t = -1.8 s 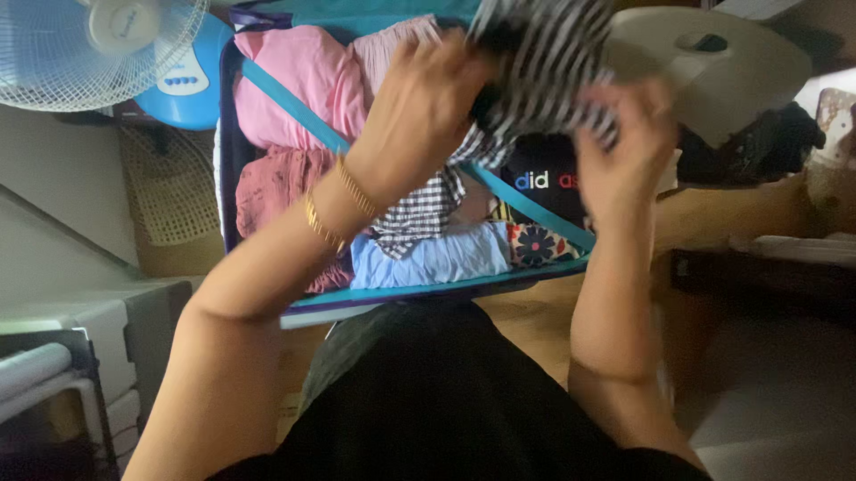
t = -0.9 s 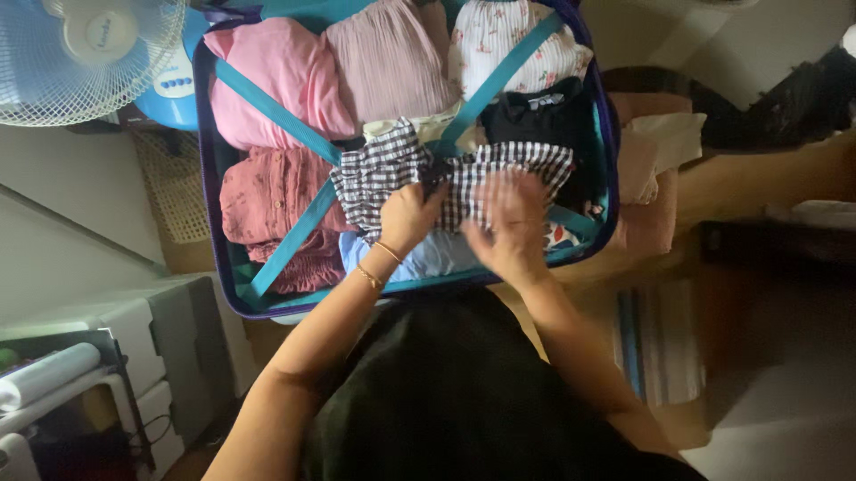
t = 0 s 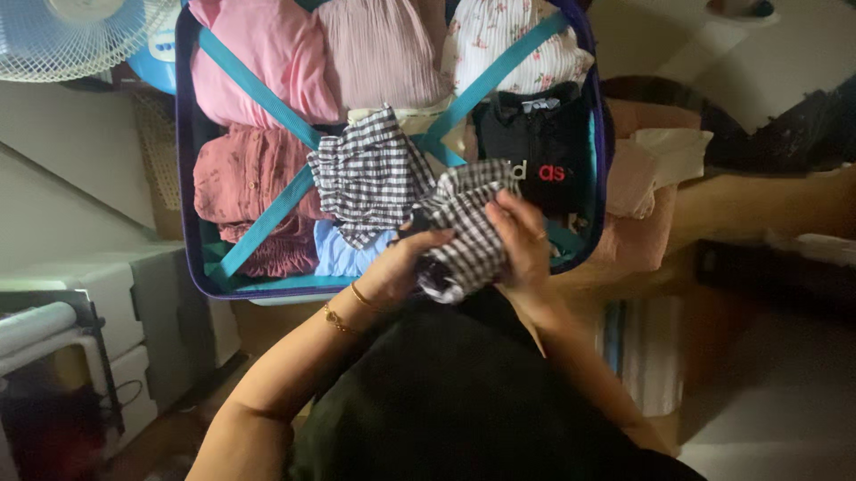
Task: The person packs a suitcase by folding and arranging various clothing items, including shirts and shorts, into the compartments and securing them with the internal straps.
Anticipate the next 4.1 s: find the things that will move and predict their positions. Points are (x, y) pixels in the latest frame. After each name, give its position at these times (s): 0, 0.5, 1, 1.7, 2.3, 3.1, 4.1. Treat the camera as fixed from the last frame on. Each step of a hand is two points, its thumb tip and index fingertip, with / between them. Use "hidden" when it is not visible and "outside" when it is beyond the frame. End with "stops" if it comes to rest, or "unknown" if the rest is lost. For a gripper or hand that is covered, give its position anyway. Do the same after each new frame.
black-and-white gingham top: (465, 234) (450, 230) (252, 246) (214, 218) (203, 212) (170, 228) (191, 242)
black-and-white gingham shorts: (368, 174) (368, 174) (368, 174) (368, 174) (368, 174) (368, 174) (398, 90)
teal suitcase strap: (276, 214) (276, 214) (276, 214) (276, 214) (253, 190) (219, 163) (159, 204)
left hand: (446, 233)/(462, 240) (455, 232)/(459, 223) (272, 252)/(259, 216) (270, 238)/(273, 213) (247, 239)/(228, 234) (223, 183)/(223, 155) (302, 18)/outside
right hand: (480, 248)/(493, 212) (470, 268)/(468, 220) (325, 213)/(296, 196) (281, 222)/(263, 212) (262, 237)/(240, 217) (271, 259)/(260, 239) (569, 124)/(603, 88)

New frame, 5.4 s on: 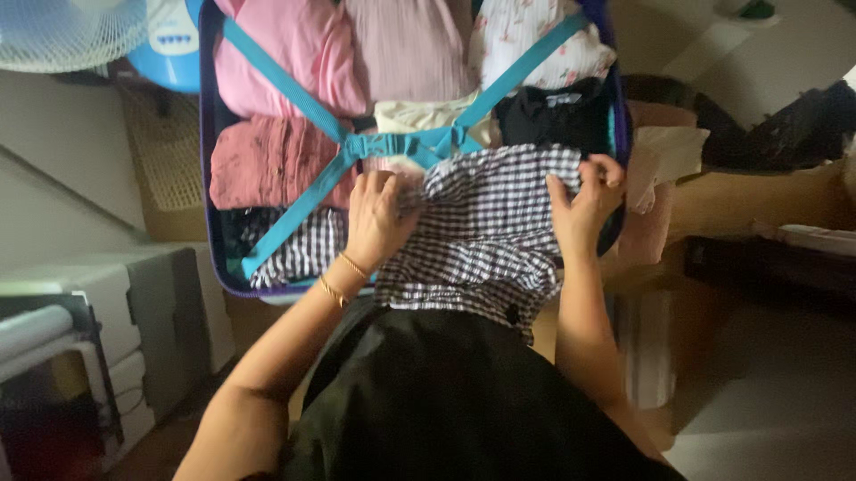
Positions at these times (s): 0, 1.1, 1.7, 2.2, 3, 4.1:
black-and-white gingham shorts: (484, 230) (479, 162) (464, 178) (456, 197) (458, 42) (332, 184)
left hand: (421, 212)/(405, 176) (370, 215)/(398, 193) (390, 191)/(361, 173) (427, 229)/(397, 170) (373, 99)/(373, 60) (330, 219)/(326, 198)
right hand: (553, 176)/(577, 170) (606, 246)/(599, 247) (546, 139)/(553, 123) (446, 187)/(406, 141) (527, 91)/(525, 53) (362, 217)/(353, 198)

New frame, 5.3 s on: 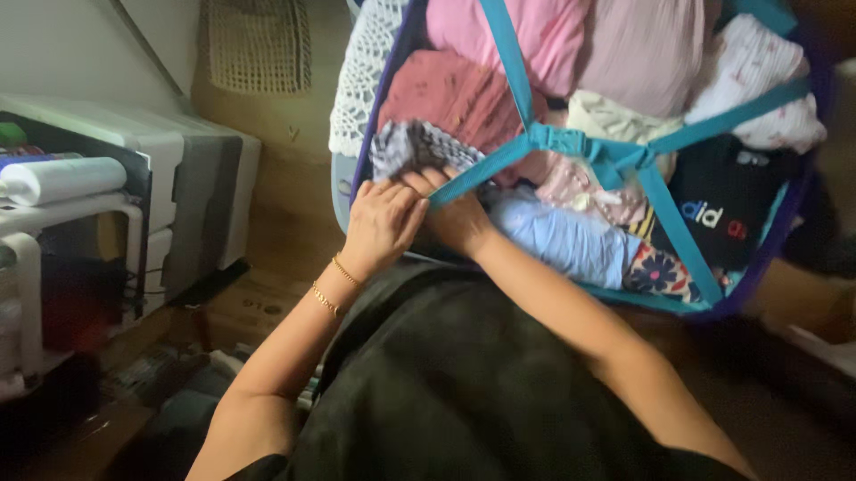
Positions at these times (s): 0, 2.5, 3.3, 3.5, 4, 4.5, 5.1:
black-and-white gingham shorts: (421, 150) hidden outside stops
white ribbed leggings: hidden outside (579, 208) (630, 292) outside outside outside
teal suitcase strap: (484, 168) hidden hidden hidden (392, 205) stops
left hand: (425, 204)/(413, 207) (499, 166)/(481, 112) (564, 168)/(588, 122) (608, 302)/(639, 233) unknown
right hand: (416, 212)/(408, 195) (850, 289)/outside (629, 283)/(621, 256) (639, 291)/(653, 223) outside outside outside

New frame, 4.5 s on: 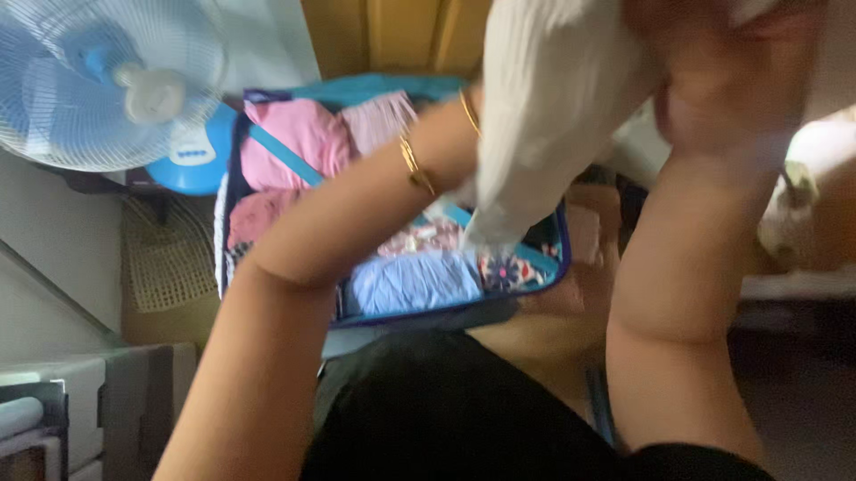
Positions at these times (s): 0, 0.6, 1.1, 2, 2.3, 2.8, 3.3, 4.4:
white ribbed leggings: (562, 100) (589, 109) (562, 88) (578, 132) (510, 181) (501, 189) (469, 187) (500, 185)
left hand: (624, 17)/outside (500, 123)/(534, 58) (507, 45)/outside (424, 211)/(422, 184) (384, 209)/(391, 191) (390, 237)/(383, 228) (349, 192)/(339, 172) (423, 209)/(394, 199)
right hand: (673, 33)/outside (727, 58)/(710, 40) (740, 22)/(723, 1) (762, 89)/(727, 72) (639, 162)/(630, 145) (614, 179)/(599, 166) (575, 188)/(593, 170) (583, 190)/(592, 173)

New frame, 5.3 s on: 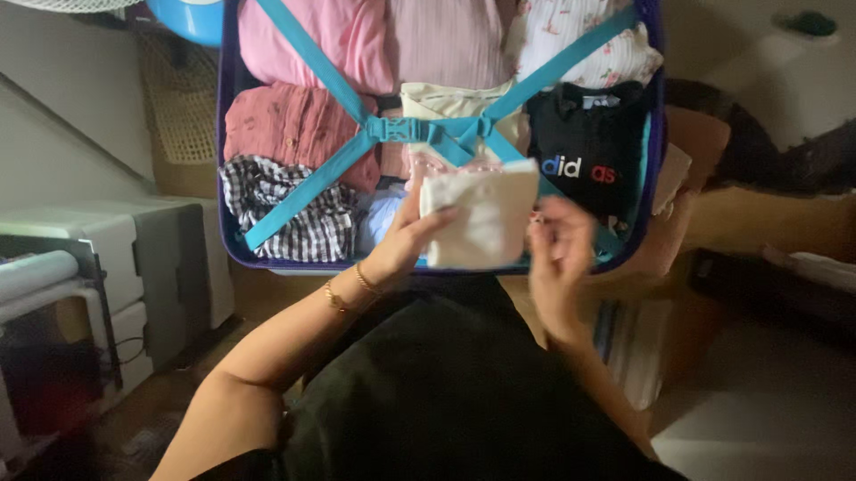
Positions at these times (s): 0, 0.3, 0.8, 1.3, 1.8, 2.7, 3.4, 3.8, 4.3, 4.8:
white ribbed leggings: (477, 216) (455, 234) (456, 228) (455, 227) (481, 218) (514, 220) (498, 228) (501, 231) (515, 214) (457, 246)
pink-and-white striped top: (671, 176) (671, 176) (671, 176) (671, 176) (671, 176) (671, 176) (692, 181) (697, 181) (724, 191) (603, 196)
left hand: (448, 221)/(443, 182) (412, 234)/(403, 193) (423, 252)/(451, 207) (424, 258)/(450, 210) (481, 255)/(499, 199) (511, 238)/(499, 176) (500, 237)/(492, 185) (498, 240)/(489, 188) (505, 233)/(499, 176) (517, 171)/(520, 116)
right hand: (526, 234)/(536, 215) (485, 234)/(507, 192) (474, 257)/(489, 202) (481, 257)/(483, 199) (496, 249)/(505, 212) (691, 180)/(687, 182) (712, 162)/(704, 161) (711, 159)/(701, 159) (762, 178)/(760, 167) (686, 156)/(656, 126)

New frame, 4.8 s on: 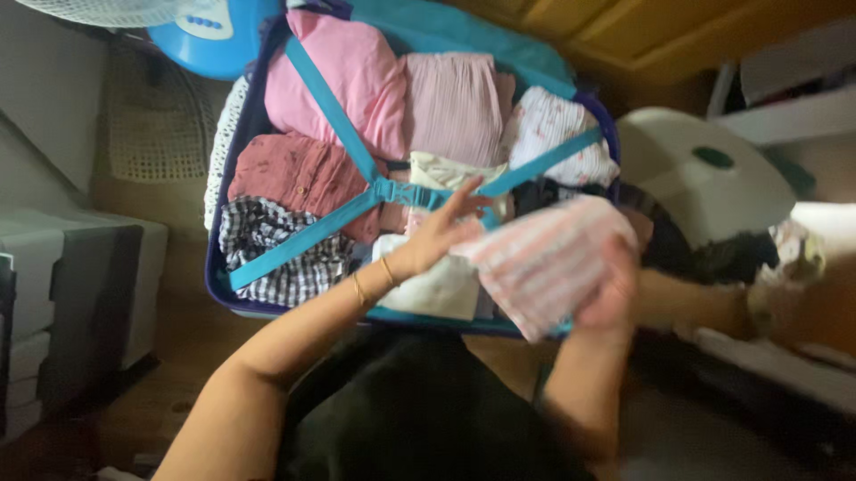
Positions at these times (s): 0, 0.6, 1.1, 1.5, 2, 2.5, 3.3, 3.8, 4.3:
pink-and-white striped top: (551, 263) (466, 270) (473, 240) (510, 244) (504, 249) (463, 186) (454, 182) (543, 252) (585, 171)
left hand: (476, 237)/(480, 187) (433, 243)/(453, 239) (444, 244)/(455, 211) (470, 285)/(472, 245) (357, 185)/(361, 171) unknown
right hand: (620, 239)/(595, 208) (534, 250)/(522, 238) (493, 276)/(510, 259) (487, 276)/(487, 264) (643, 288)/(641, 269) (525, 279)/(524, 276) (571, 253)/(572, 255) (758, 272)/(788, 258) (723, 273)/(730, 270)

